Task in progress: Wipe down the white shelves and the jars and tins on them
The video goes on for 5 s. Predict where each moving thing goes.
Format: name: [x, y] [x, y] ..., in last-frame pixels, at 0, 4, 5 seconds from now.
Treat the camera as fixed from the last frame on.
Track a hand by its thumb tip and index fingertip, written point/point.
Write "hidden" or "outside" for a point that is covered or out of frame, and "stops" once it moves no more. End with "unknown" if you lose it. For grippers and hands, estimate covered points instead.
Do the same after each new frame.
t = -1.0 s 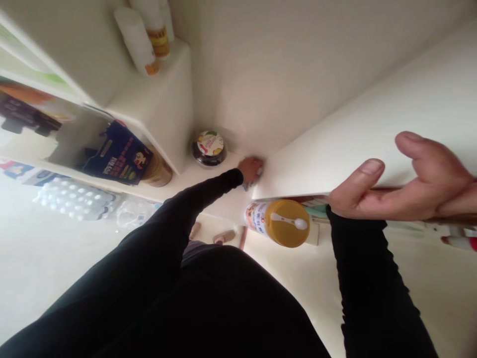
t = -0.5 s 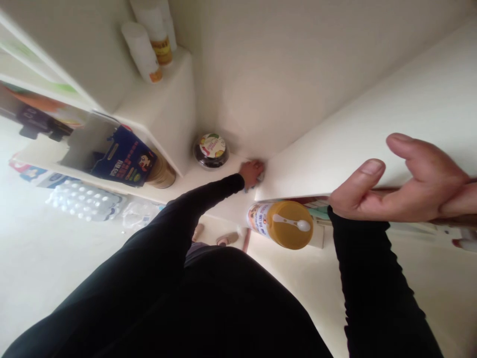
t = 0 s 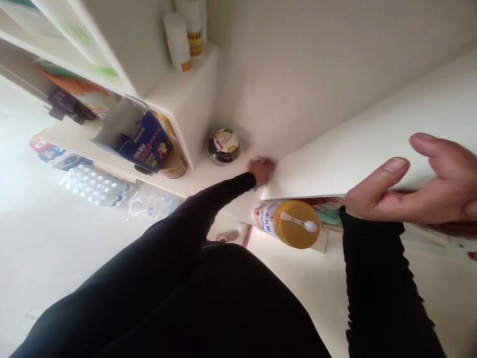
grey cleaning cloth: [262, 171] [235, 184] [240, 203]
left hand: [264, 177]/[273, 168] [237, 193]/[249, 179] [239, 213]/[251, 207]
right hand: [386, 157]/[403, 136] [282, 254]/[317, 251] [269, 232]/[303, 226]

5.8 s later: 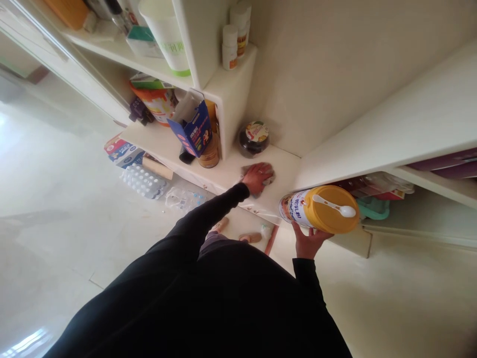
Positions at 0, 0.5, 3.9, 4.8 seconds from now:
grey cleaning cloth: [259, 176] [234, 168] [230, 165] [230, 165]
milk powder tin with yellow lid: [320, 209] [320, 209] [340, 111] [337, 123]
left hand: [259, 185]/[270, 176] [244, 176]/[244, 160] [323, 137]/[316, 89] [319, 143]/[306, 103]
right hand: [291, 220]/[327, 219] [290, 220]/[328, 217] [303, 135]/[348, 121] [288, 165]/[316, 157]

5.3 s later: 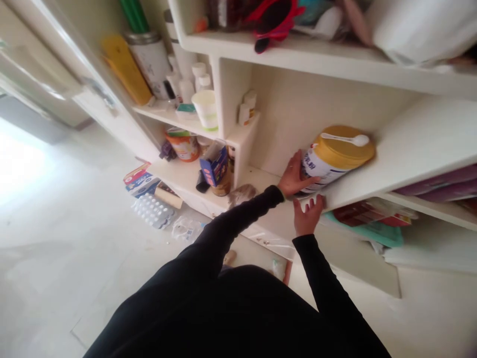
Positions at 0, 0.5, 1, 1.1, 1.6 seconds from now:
grey cleaning cloth: [242, 195] [238, 200] [254, 196] [253, 194] [249, 178]
milk powder tin with yellow lid: [335, 157] [325, 160] stops
left hand: [322, 180]/[301, 149] [222, 192]/[203, 181] [225, 185]/[198, 168] stops
right hand: [292, 199]/[315, 193] [236, 209]/[250, 193] [250, 207]/[248, 202] [251, 204]/[248, 200] [245, 188]/[243, 181]

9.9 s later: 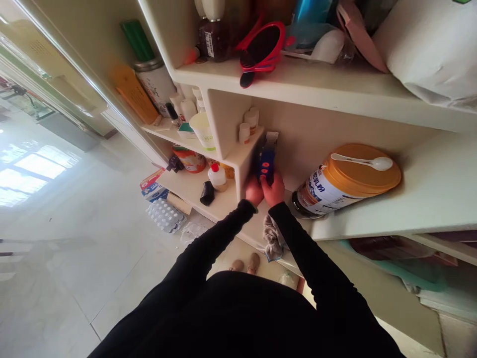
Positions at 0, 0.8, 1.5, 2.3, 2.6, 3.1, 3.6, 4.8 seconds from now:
grey cleaning cloth: [272, 238] [272, 238] [270, 218] [227, 218] [266, 247] [256, 226] [238, 213] [252, 212]
black case: [207, 194] [207, 194] [207, 194] [209, 191] [210, 191] [209, 193] [212, 206] [261, 228]
right hand: [261, 175]/[267, 165] [267, 217]/[273, 201] [258, 220]/[262, 207] [224, 229]/[216, 225] [265, 258]/[256, 259] [241, 240]/[237, 223] [228, 226]/[221, 218] [262, 225]/[271, 227]

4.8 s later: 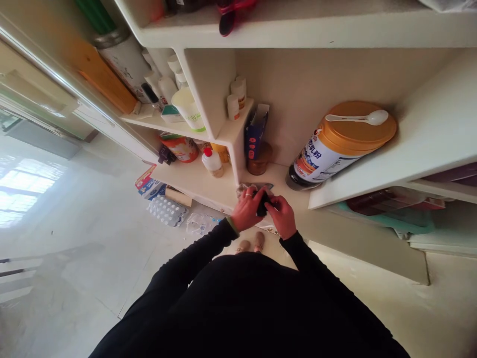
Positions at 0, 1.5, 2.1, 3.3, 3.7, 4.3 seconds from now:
black case: [262, 204] [271, 191] [279, 186] [382, 96] [385, 102] [385, 102]
left hand: [262, 213]/[267, 187] [263, 202]/[281, 179] [286, 202]/[293, 170] [353, 109]/[363, 90] [309, 124]/[310, 114] [334, 148]/[344, 134]
right hand: [263, 201]/[271, 202] [260, 194]/[270, 188] [280, 183]/[283, 176] [315, 197]/[311, 189] [247, 208]/[247, 195] [239, 199]/[241, 193]

